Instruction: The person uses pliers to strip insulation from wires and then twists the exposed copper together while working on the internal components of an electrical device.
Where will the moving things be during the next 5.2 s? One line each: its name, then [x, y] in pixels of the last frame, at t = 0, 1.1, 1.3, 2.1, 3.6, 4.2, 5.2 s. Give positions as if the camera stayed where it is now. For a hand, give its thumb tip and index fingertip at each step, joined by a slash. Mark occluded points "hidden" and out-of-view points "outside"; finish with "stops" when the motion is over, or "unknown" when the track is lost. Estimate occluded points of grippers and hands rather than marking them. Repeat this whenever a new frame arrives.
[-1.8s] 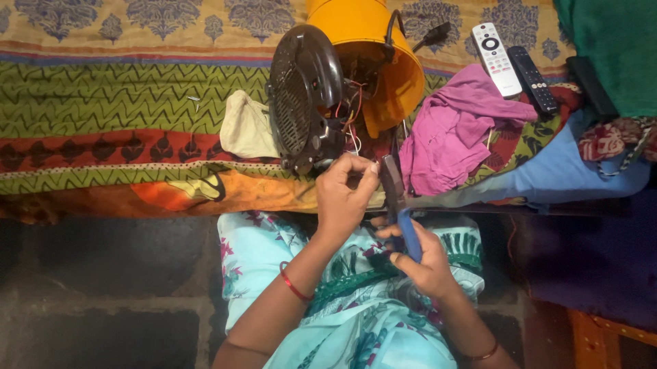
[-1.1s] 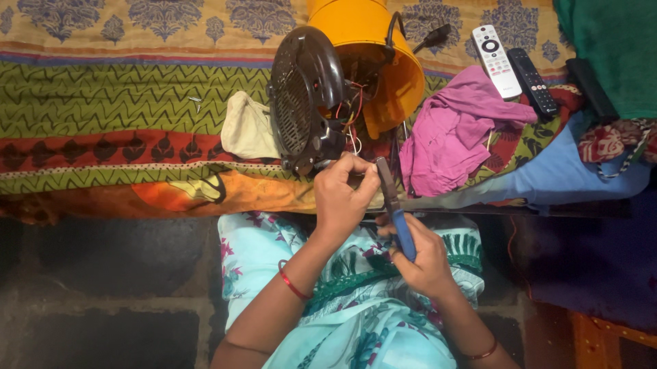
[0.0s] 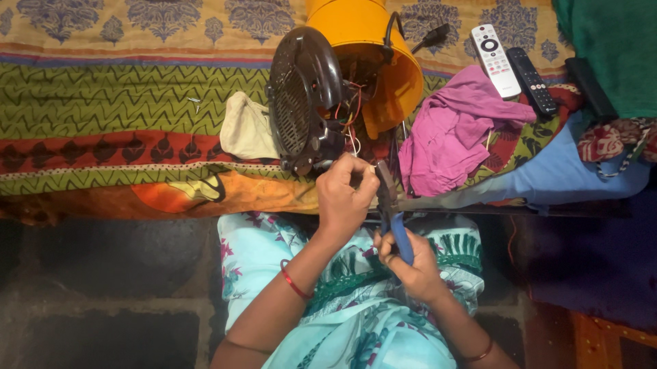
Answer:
right hand: [388, 259]/[386, 255] [389, 253]/[388, 247] [389, 253]/[389, 246] [393, 249]/[391, 241] [382, 251]/[382, 248] [384, 254]/[380, 235] [389, 248]/[384, 239]

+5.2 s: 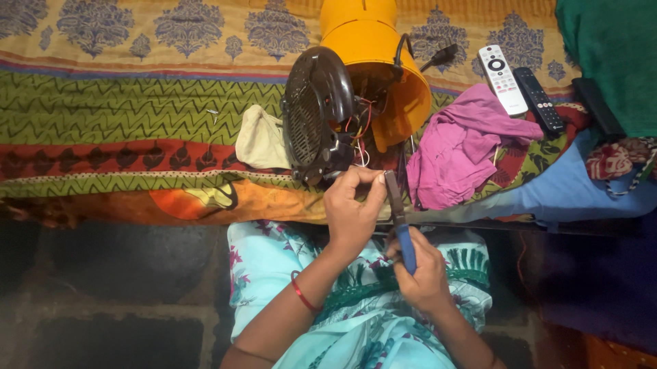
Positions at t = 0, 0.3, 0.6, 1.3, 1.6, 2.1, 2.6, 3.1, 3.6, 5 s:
right hand: [399, 258]/[393, 249] [399, 261]/[396, 256] [394, 262]/[388, 249] [389, 264]/[384, 244] [393, 257]/[388, 251] [394, 265]/[386, 247] [399, 262]/[396, 256] [392, 278]/[392, 268] [387, 271]/[389, 266] [395, 271]/[382, 244]

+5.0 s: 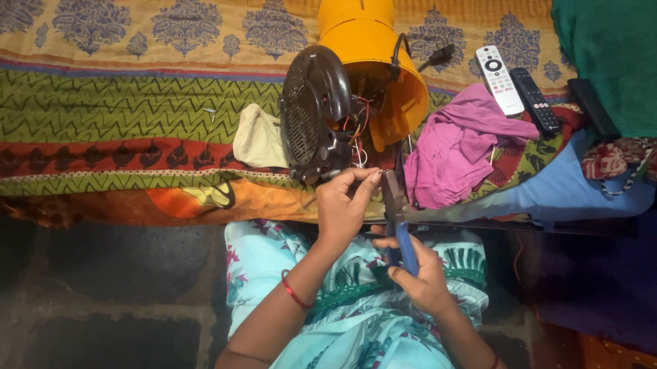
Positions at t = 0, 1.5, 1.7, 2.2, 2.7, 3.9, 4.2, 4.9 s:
right hand: [394, 271]/[380, 244] [391, 265]/[382, 230] [392, 261]/[385, 227] [392, 262]/[385, 255] [396, 270]/[393, 260] [388, 265]/[382, 251] [394, 267]/[389, 236] [390, 264]/[382, 244]

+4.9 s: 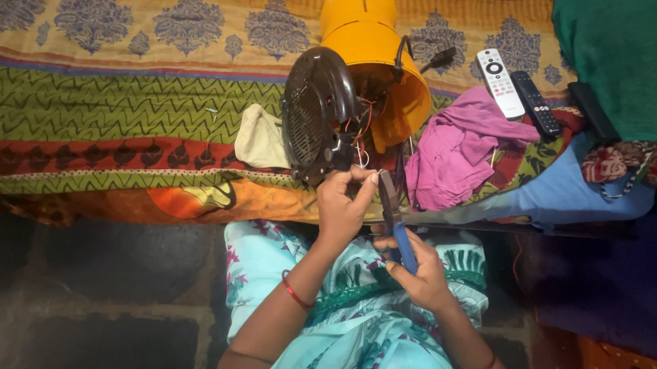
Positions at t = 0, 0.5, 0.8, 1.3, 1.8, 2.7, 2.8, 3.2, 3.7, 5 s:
right hand: [390, 265]/[382, 244] [402, 256]/[393, 239] [403, 255]/[399, 240] [394, 278]/[395, 268] [393, 264]/[392, 255] [393, 263]/[382, 238] [391, 263]/[380, 236] [393, 261]/[386, 231] [393, 263]/[381, 235] [399, 254]/[393, 237]

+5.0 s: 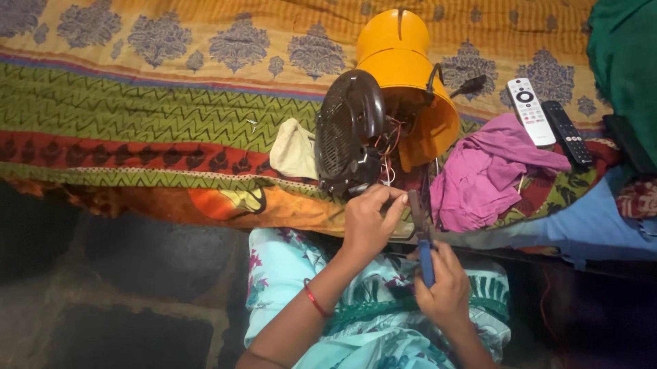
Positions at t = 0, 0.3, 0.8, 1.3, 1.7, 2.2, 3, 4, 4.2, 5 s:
blue-handled pliers: [423, 239] [414, 237] [414, 236] [440, 233] [423, 238] [419, 239] [422, 240] [420, 246] [421, 244] [431, 238]
left hand: [404, 197]/[401, 197] [400, 197]/[394, 197] [399, 196]/[391, 197] [398, 191]/[402, 193] [397, 192]/[401, 195] [396, 192]/[398, 196] [394, 190]/[399, 196] [397, 193]/[396, 185] [394, 196]/[394, 188] [388, 200]/[388, 193]
right hand: [421, 271]/[416, 253] [410, 276]/[405, 260] [405, 287]/[404, 274] [419, 280]/[416, 249] [412, 285]/[409, 247] [411, 283]/[402, 253] [421, 291]/[417, 279] [423, 304]/[403, 278] [423, 296]/[406, 272] [440, 273]/[427, 242]

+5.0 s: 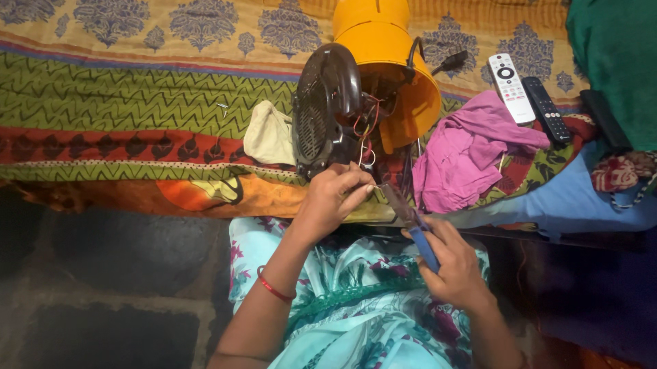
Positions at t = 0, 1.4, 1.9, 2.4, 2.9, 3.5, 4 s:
blue-handled pliers: [414, 225] [404, 225] [398, 226] [398, 229] [400, 233] [418, 229] [406, 230]
left hand: [370, 188]/[369, 182] [380, 183]/[377, 177] [382, 180]/[378, 178] [389, 179]/[384, 179] [388, 179]/[386, 180] [382, 180]/[383, 180] [383, 182]/[382, 184]
right hand: [423, 260]/[410, 230] [402, 266]/[396, 255] [382, 273]/[380, 259] [377, 263]/[378, 250] [388, 255]/[390, 235] [402, 262]/[397, 231] [395, 274]/[384, 245]

